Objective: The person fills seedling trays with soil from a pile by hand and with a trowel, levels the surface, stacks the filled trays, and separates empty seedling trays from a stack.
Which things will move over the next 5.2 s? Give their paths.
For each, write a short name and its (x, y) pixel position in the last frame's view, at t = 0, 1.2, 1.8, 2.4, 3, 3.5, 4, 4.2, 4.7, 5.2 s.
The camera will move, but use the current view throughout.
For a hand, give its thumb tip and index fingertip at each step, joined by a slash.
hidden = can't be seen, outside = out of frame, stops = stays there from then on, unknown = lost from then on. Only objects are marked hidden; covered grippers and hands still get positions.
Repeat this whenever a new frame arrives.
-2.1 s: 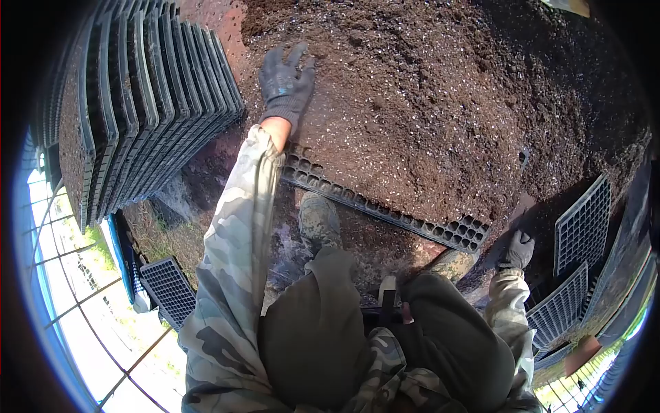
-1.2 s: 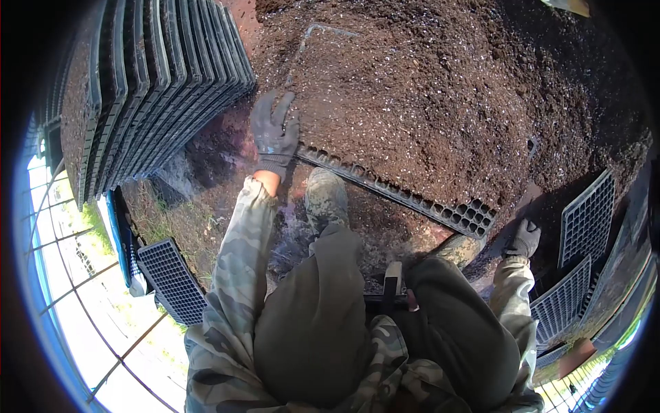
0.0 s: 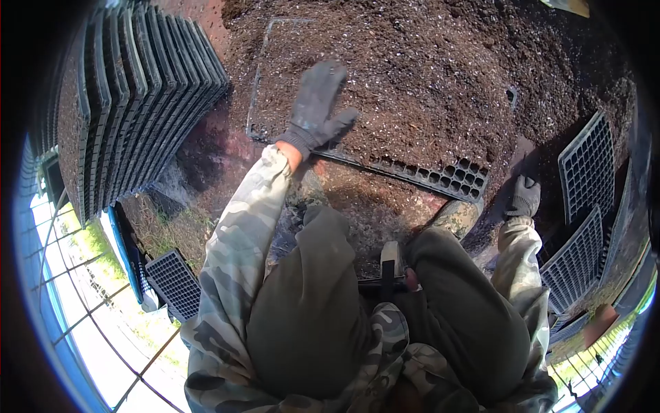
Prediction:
flat metal trowel: (519, 176) (522, 168) (521, 171) (520, 164) (523, 166) (521, 167) (524, 166) (524, 165) (524, 171) (457, 122)
left hand: (360, 114)/(350, 71) (352, 149)/(357, 125) (375, 145)/(378, 106) (474, 155)/(492, 156) (471, 204)/(487, 202) (436, 174)/(452, 147) (471, 177)/(488, 150) (463, 173)/(475, 137) (465, 64)/(481, 47) (249, 115)/(246, 109)
right hand: (520, 174)/(526, 183) (520, 174)/(527, 182) (520, 174)/(523, 183) (520, 177)/(520, 182) (520, 178)/(520, 181) (520, 177)/(520, 181) (520, 178)/(520, 181) (521, 178)/(520, 181) (519, 186)/(529, 183) (470, 122)/(469, 124)

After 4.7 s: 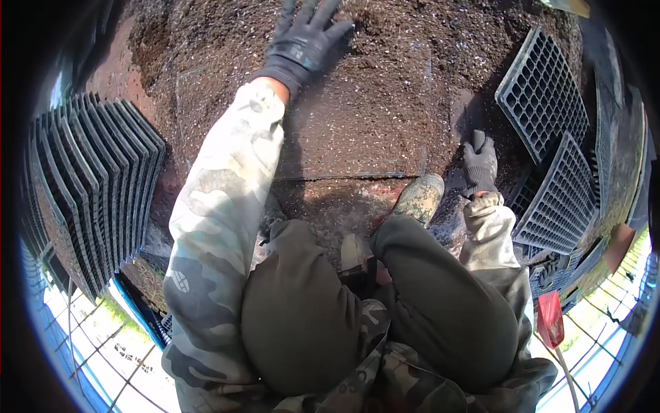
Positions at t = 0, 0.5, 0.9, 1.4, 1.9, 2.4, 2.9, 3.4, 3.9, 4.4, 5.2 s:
black plastic seedling tray: (309, 112) (309, 112) (309, 112) (309, 112) (309, 112) (309, 112) (309, 112) (309, 112) (305, 113) (297, 137) (297, 137)
flat metal trowel: (469, 124) (379, 97) (226, 198) (413, 65) (265, 168) (480, 133) (320, 69) (246, 151) (464, 139) hidden hidden
left hand: (341, 45)/(350, 20) (189, 168)/(186, 162) (205, 200)/(208, 188) (209, 198)/(209, 188) (211, 195)/(211, 186) (208, 195)/(208, 186) (210, 197)/(209, 186) (189, 209)/(192, 198) (209, 191)/(205, 179) (189, 193)/(179, 181) (339, 90)/(332, 56)
right hand: (468, 142)/(480, 134) (354, 105)/(358, 107) (205, 196)/(210, 192) (395, 52)/(400, 58) (269, 161)/(276, 153) (476, 130)/(478, 138) (294, 106)/(310, 81) (227, 172)/(232, 165) (470, 156)/(474, 151) (439, 126)/(450, 106) (378, 88)/(381, 62)

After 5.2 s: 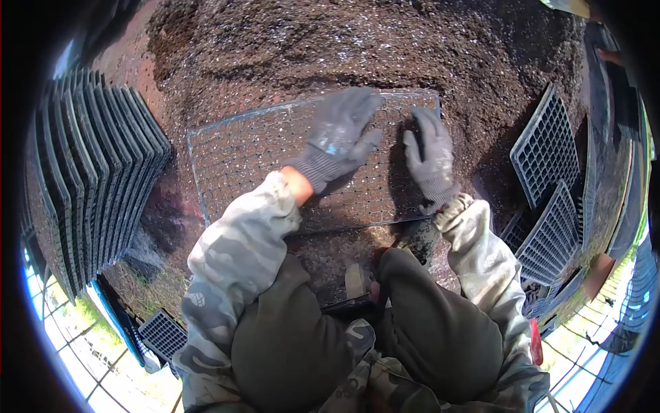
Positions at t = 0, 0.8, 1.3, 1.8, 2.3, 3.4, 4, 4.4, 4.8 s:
black plastic seedling tray: (315, 165) (310, 166) (321, 165) (292, 167) (34, 211) (49, 219) (45, 210) stops
black plastic seedling tray: (550, 237) (550, 237) (550, 237) (550, 237) (550, 237) (550, 237) (553, 250) (553, 292) (544, 76)
left hand: (376, 132)/(375, 97) (209, 221)/(203, 212) (213, 227)/(212, 230) (168, 237)/(167, 235) (67, 333)/(56, 325) (72, 320)/(77, 311) (126, 274)/(121, 253) (431, 300)/(417, 192) (494, 84)/(376, 1)
right hand: (408, 133)/(415, 110) (395, 104)/(400, 92) (438, 184)/(434, 192) (490, 199)/(479, 189) unknown

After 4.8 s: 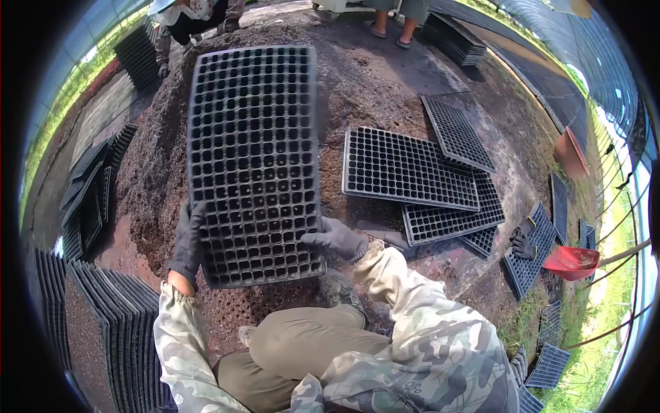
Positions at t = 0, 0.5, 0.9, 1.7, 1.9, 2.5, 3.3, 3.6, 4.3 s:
black plastic seedling tray: (256, 165) (221, 275) (246, 279) (252, 278) (254, 281) (262, 283) (269, 262) stops
flat metal trowel: (384, 237) (384, 237) (380, 240) (265, 204) (257, 202) (241, 173) (287, 203) (334, 206) (347, 206)
left hand: (201, 204)/(200, 198) (204, 306)/(208, 299) (223, 307)/(232, 303) (248, 300)/(258, 304) (250, 295)/(262, 300) (246, 302)/(258, 307) (270, 281)/(266, 271) (251, 276)/(250, 267) (233, 199)/(226, 193)
right hand: (304, 238)/(296, 228) (379, 254)/(382, 225) (381, 233)/(385, 226) (257, 203)/(262, 198) (256, 226)/(259, 226) (240, 188)/(238, 180) (287, 230)/(279, 225) (341, 226)/(341, 212) (356, 218)/(367, 215)

